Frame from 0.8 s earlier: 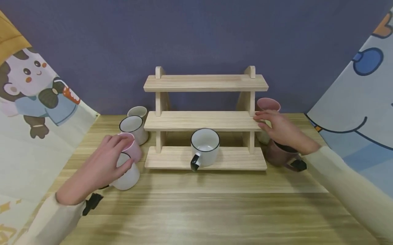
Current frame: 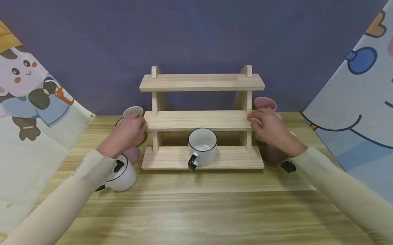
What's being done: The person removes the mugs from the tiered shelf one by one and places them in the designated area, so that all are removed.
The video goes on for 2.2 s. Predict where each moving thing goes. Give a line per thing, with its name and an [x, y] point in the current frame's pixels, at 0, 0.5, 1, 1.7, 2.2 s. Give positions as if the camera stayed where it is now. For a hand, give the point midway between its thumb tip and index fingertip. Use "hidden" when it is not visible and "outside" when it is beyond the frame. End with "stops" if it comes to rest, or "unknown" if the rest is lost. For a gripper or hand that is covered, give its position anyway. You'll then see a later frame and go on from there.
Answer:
white enamel mug with black rim and handle: [203, 147] [203, 147] [201, 147] [262, 162] [288, 177]
right hand: [252, 118] [204, 140] [199, 142] [263, 158] [290, 173]

